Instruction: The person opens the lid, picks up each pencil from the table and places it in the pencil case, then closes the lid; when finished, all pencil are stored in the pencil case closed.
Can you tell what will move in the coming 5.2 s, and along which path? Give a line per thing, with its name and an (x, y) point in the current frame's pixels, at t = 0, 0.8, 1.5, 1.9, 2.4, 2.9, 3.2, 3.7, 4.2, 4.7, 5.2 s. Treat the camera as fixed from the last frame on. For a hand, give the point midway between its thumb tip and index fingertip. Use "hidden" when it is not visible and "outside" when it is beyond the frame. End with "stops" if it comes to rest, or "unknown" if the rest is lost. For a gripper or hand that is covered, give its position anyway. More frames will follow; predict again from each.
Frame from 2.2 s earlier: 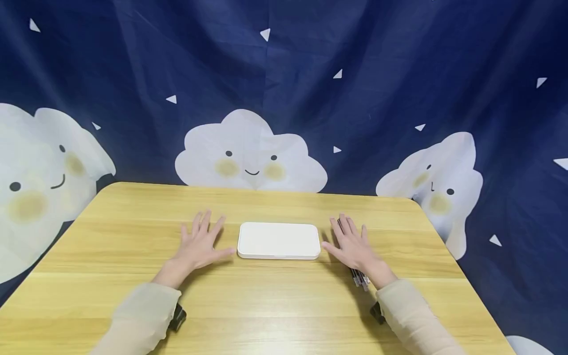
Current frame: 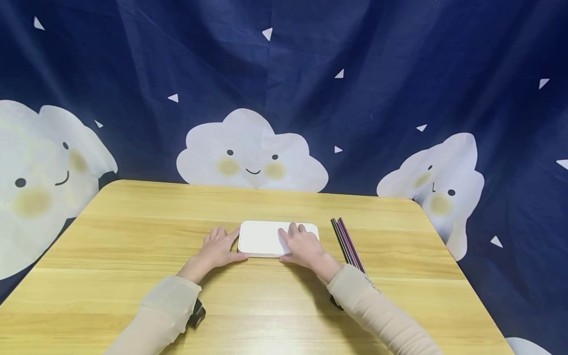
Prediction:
white pencil case: (278, 239) (276, 232) (276, 229) (276, 229) (276, 227) (276, 228) (275, 227) (276, 226) (276, 231) (277, 234) (277, 238)
left hand: (243, 242) (242, 234) (242, 231) (242, 230) (242, 229) (241, 228) (242, 229) (241, 228) (241, 233) stops
right hand: (279, 247) (276, 239) (279, 232) (278, 231) (279, 230) (276, 233) (277, 231) stops

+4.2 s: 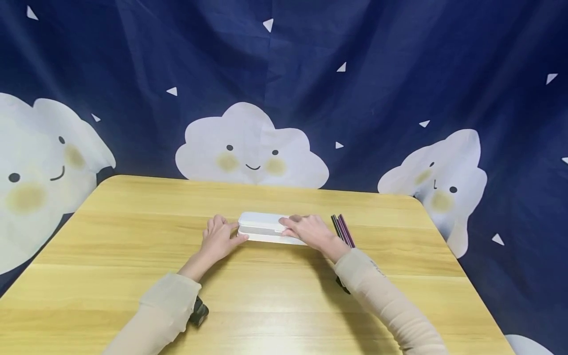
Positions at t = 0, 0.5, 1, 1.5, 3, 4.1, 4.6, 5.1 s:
right hand: (279, 228) (280, 228) (280, 227) (280, 226) (309, 208) stops

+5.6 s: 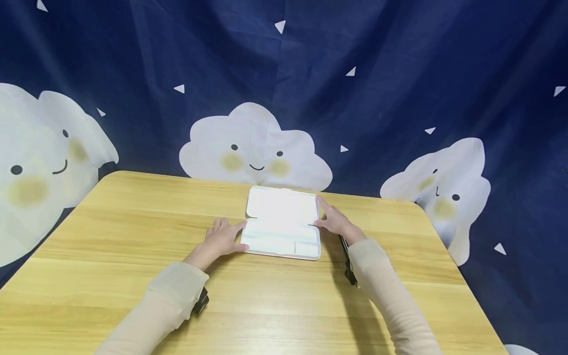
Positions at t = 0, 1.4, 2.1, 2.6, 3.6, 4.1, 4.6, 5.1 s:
red striped pencil: hidden (362, 263) (362, 263) (362, 263) (360, 250) (364, 249) stops
right hand: (315, 208) (331, 221) (342, 232) (352, 237) (354, 237) (355, 238) stops

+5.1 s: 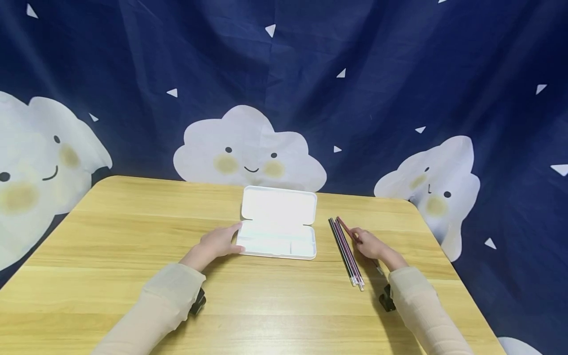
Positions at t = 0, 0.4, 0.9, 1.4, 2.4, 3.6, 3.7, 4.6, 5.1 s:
red striped pencil: (359, 246) (362, 237) (351, 225) (330, 225) (293, 229) (276, 237) (276, 236) hidden hidden
right hand: (353, 239) (356, 231) (345, 223) (327, 225) (295, 233) (278, 238) (278, 238) (278, 236) (287, 235)

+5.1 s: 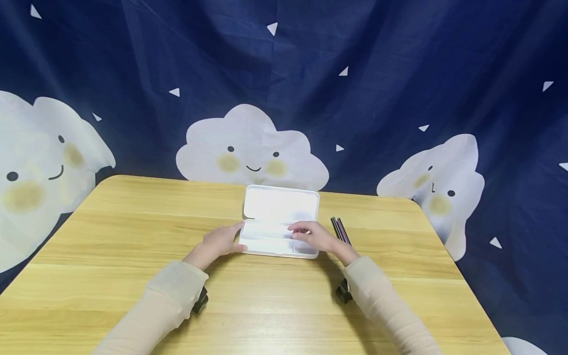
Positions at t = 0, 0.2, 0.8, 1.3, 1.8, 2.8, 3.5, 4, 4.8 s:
dark blue striped pencil: (345, 234) (345, 234) (345, 234) (345, 234) (345, 234) (355, 250) (357, 247) (360, 246) (353, 226)
right hand: (289, 234) (296, 234) (317, 236) (327, 235) (337, 236) (350, 244) (354, 247) (356, 245) (353, 230)

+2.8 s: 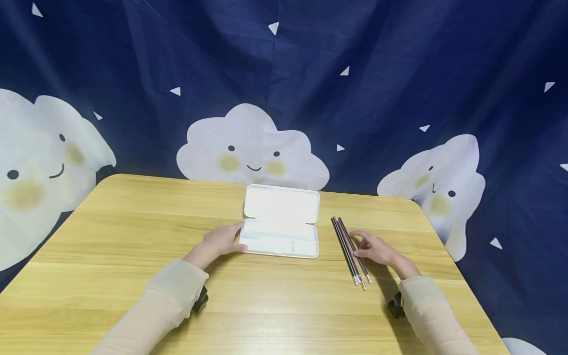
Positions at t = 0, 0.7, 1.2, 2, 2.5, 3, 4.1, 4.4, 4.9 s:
dark blue striped pencil: (355, 249) (357, 247) (360, 246) (354, 226) (336, 219) (316, 216) (284, 228) (280, 229) (278, 229)
right hand: (351, 244) (355, 247) (356, 245) (353, 230) (337, 226) (321, 223) (297, 232) (292, 233) (288, 233)

